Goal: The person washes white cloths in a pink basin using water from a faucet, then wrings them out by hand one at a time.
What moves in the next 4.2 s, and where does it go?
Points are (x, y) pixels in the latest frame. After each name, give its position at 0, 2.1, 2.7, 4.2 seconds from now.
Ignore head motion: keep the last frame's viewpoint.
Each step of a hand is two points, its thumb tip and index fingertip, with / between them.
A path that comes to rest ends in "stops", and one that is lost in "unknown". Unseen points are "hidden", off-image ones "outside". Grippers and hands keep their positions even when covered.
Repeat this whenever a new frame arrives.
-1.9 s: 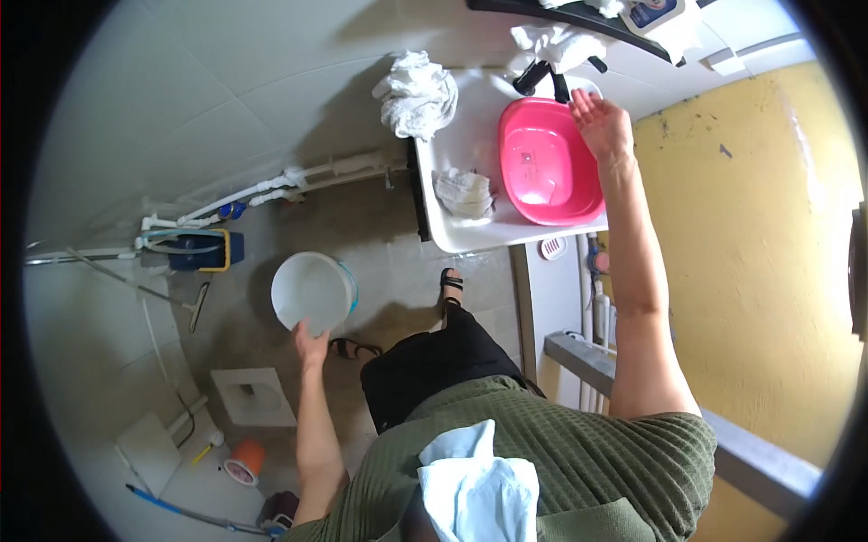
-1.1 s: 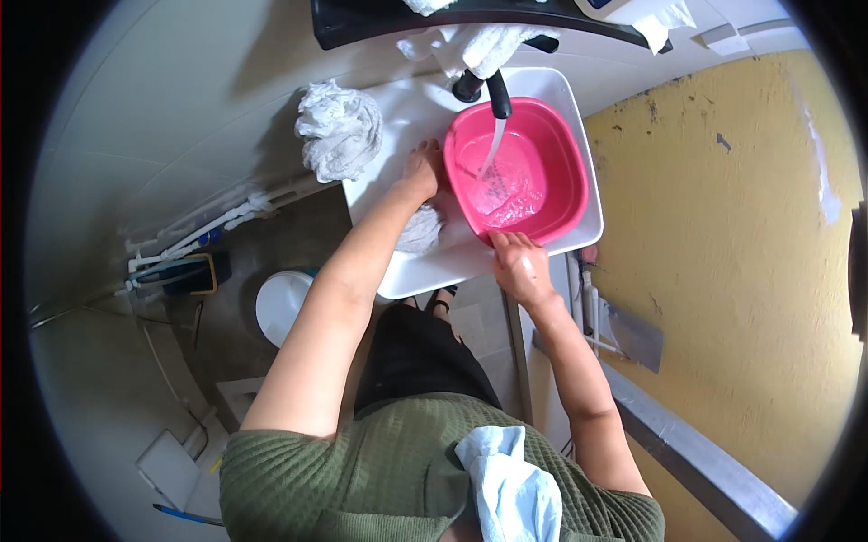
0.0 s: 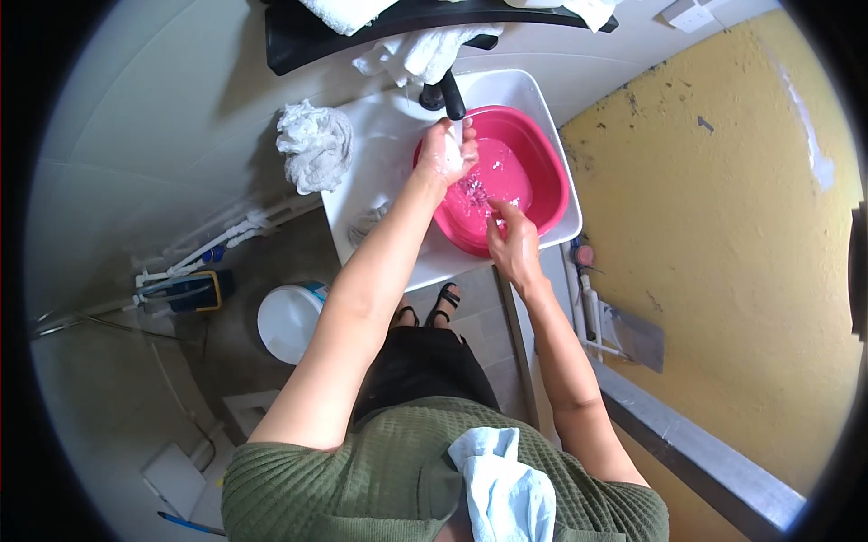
white oval soap dish: hidden (555, 244) (529, 245) hidden
left hand: (442, 117)/(462, 121) (443, 221)/(480, 169) (413, 212)/(410, 200) (403, 219)/(399, 207)
right hand: (490, 219)/(491, 201) (547, 252)/(544, 250) (506, 256)/(506, 258) (473, 192)/(475, 194)

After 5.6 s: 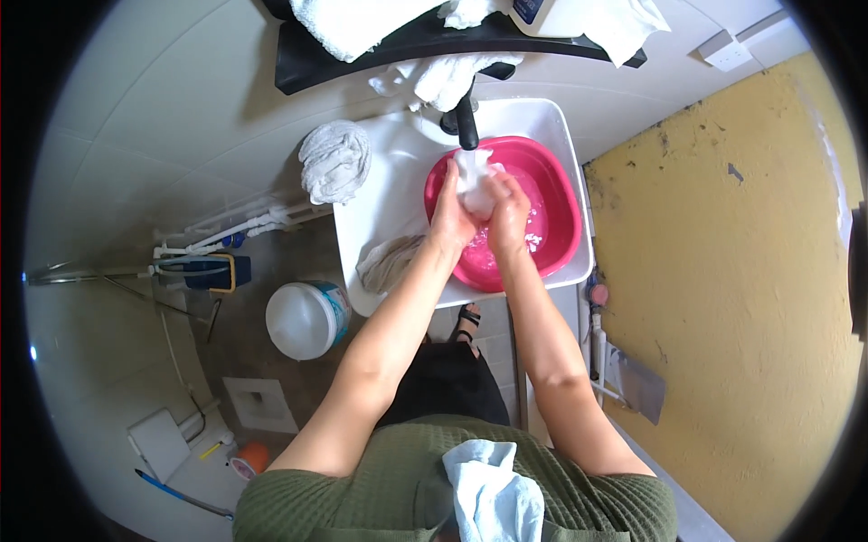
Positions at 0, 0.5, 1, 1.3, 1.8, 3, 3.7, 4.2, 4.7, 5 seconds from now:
thin white cloth: (473, 180) (479, 186) (485, 192) (483, 195) (467, 180) (487, 200) (491, 201) (489, 199) (506, 194) (481, 215)
left hand: (451, 162)/(474, 162) (439, 173)/(459, 168) (481, 187)/(493, 179) (480, 182)/(491, 170) (455, 158)/(475, 154) (453, 171)/(471, 174) (472, 170)/(475, 174) (488, 180)/(489, 181) (466, 168)/(471, 166) (458, 189)/(455, 188)
right hand: (491, 180)/(487, 173) (442, 194)/(442, 171) (494, 166)/(496, 159) (490, 162)/(498, 143) (466, 184)/(470, 157) (528, 188)/(523, 185) (558, 173)/(522, 162) (503, 200)/(492, 183) (552, 182)/(558, 176) (503, 217)/(505, 218)

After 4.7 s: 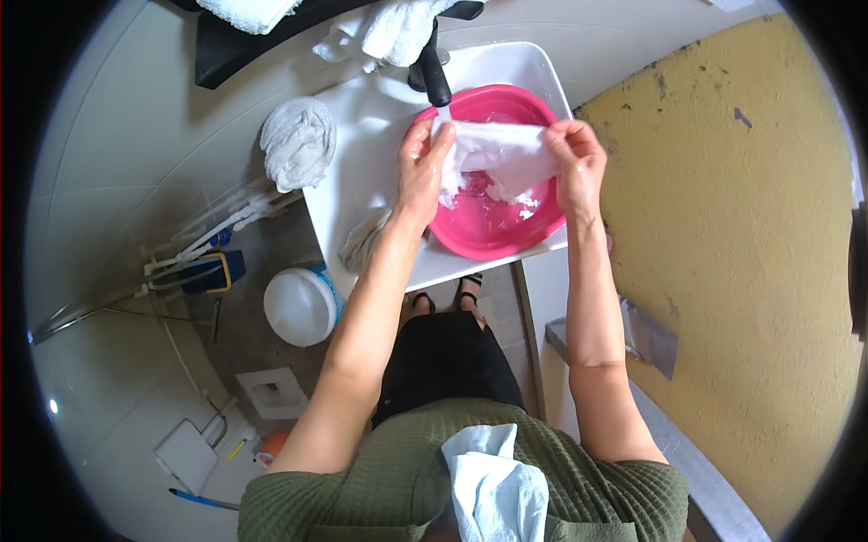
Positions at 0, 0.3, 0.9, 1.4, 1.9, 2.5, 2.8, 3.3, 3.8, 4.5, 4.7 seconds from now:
thin white cloth: (495, 152) (470, 176) (484, 156) (468, 158) (424, 189) (437, 167) (429, 170) (422, 159) (421, 181) (419, 188) (429, 187)
thin white cloth: hidden hidden (514, 192) (514, 192) (511, 182) (511, 141) stops
left hand: (447, 128)/(452, 124) (441, 151)/(438, 150) (477, 166)/(475, 155) (467, 158)/(471, 159) (396, 162)/(387, 142) (411, 165)/(409, 158) (404, 149)/(412, 141) (407, 155)/(404, 135) (386, 164)/(388, 148) (389, 165)/(377, 162) (395, 163)/(386, 159)
right hand: (547, 134)/(553, 127) (495, 176)/(498, 177) (508, 131)/(504, 132) (483, 125)/(480, 127) (525, 150)/(527, 135) (412, 229)/(413, 198) (440, 201)/(440, 179) (471, 177)/(460, 157) (448, 176)/(460, 192) (435, 170)/(436, 166) (470, 176)/(471, 173)

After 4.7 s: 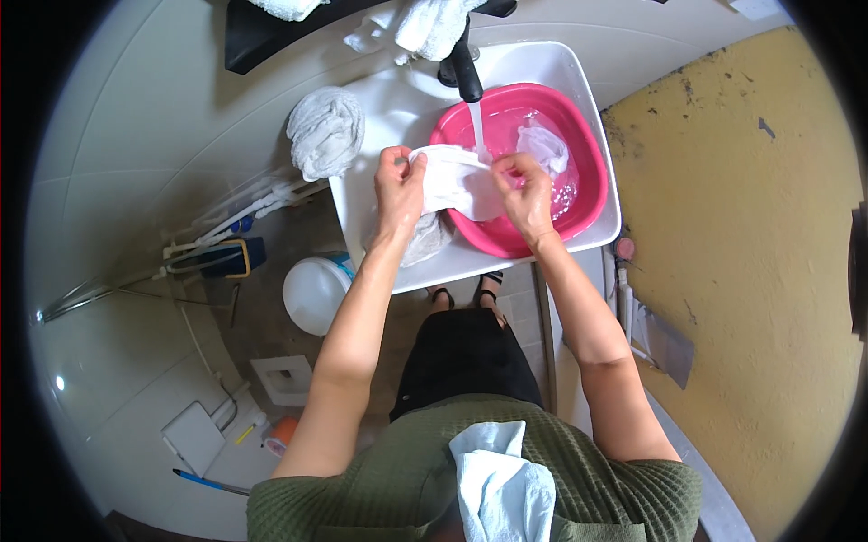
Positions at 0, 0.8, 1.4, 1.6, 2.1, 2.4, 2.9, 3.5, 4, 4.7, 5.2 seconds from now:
thin white cloth: (456, 182) (451, 187) (480, 203) (477, 199) (486, 200) (487, 200) (511, 176) (536, 178) (541, 179) (550, 175) (551, 176)
left hand: (423, 156)/(414, 152) (430, 162)/(428, 153) (471, 189)/(474, 182) (472, 190)/(479, 173) (477, 195)/(485, 186) (476, 193)/(483, 178) (481, 186)/(480, 173) (502, 198)/(476, 199) (508, 195)/(499, 174) (492, 156)/(503, 152) (517, 156)/(510, 144)
right hand: (498, 172)/(499, 170) (479, 185)/(476, 182) (509, 186)/(507, 188) (515, 190)/(514, 187) (519, 194)/(515, 181) (521, 193)/(516, 183) (558, 160)/(564, 154) (586, 144)/(588, 140) (598, 159)/(603, 156) (610, 160)/(615, 157) (611, 161)/(617, 155)

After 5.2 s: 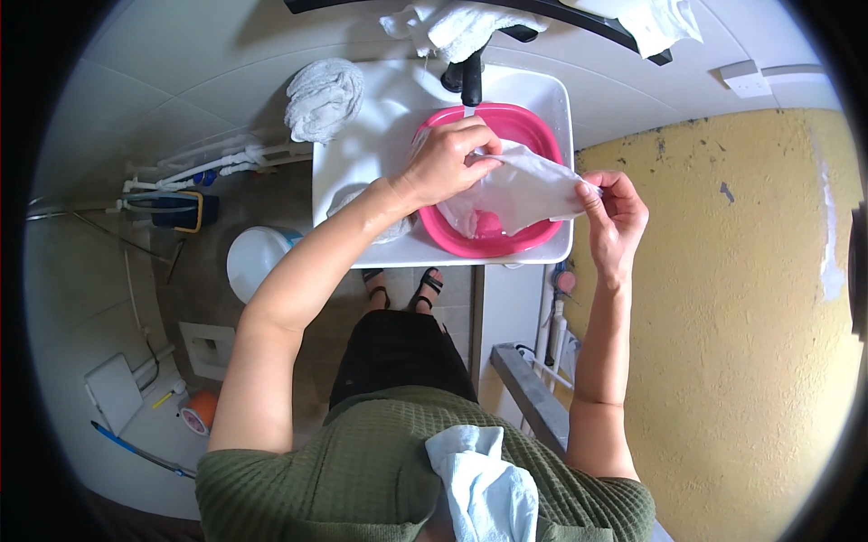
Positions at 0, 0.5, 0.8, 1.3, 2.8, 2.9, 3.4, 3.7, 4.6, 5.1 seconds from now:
thin white cloth: (522, 187) (520, 176) (522, 182) (482, 169) (516, 150) (505, 159) (474, 184) (481, 176) (396, 160) (386, 154)
left hand: (496, 164)/(493, 152) (486, 154)/(492, 143) (483, 156)/(491, 142) (480, 152)/(485, 133) (476, 137)/(476, 133) (473, 140)/(472, 135) (447, 179)/(450, 177) (439, 167)/(446, 166) (432, 132)/(430, 137) (434, 154)/(437, 149)
right hand: (579, 185)/(585, 182) (586, 171)/(586, 170) (586, 168)/(587, 169) (499, 167)/(501, 167) (578, 150)/(576, 149) (564, 157)/(561, 156) (505, 198)/(499, 192) (520, 190)/(516, 182) (438, 167)/(437, 153) (550, 113)/(543, 88)

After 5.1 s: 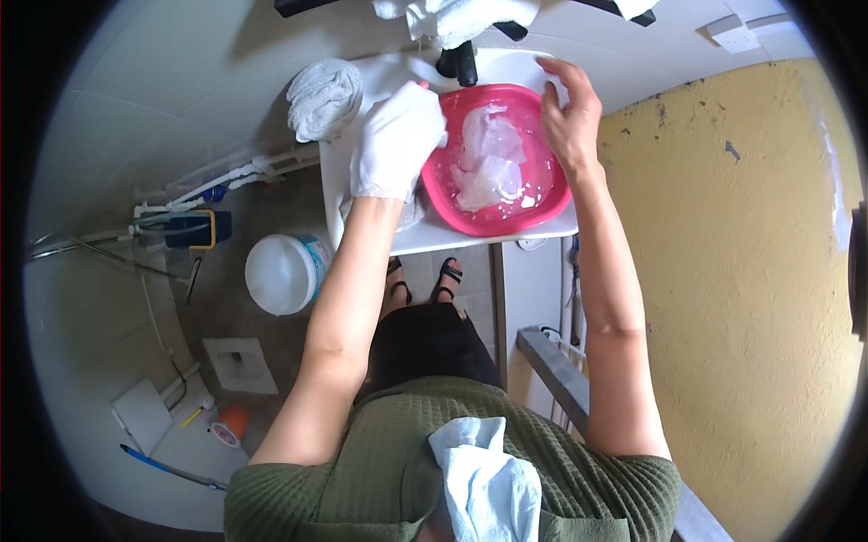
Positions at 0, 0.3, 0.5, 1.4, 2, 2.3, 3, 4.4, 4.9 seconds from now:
thin white cloth: (397, 142) (412, 145) (404, 156) (422, 167) (417, 160) (423, 161) (431, 157) (475, 160) (488, 154)
thin white cloth: (490, 180) (496, 184) (501, 166) (507, 154) (521, 149) (491, 151) (506, 151) (474, 152) (481, 144)
left hand: (445, 138)/(447, 133) (454, 133)/(467, 121) (448, 126)/(451, 131) (462, 133)/(471, 134) (461, 121)/(474, 129) (452, 123)/(460, 135) (445, 122)/(460, 122) (456, 104)/(479, 116) (480, 93)/(490, 96)
right hand: (554, 89)/(544, 65) (523, 173)/(534, 178) (533, 152)/(529, 154) (537, 147)/(543, 152) (567, 150)/(575, 138) (534, 157)/(539, 155) (542, 136)/(540, 118) (488, 153)/(497, 121) (507, 159)/(507, 145)

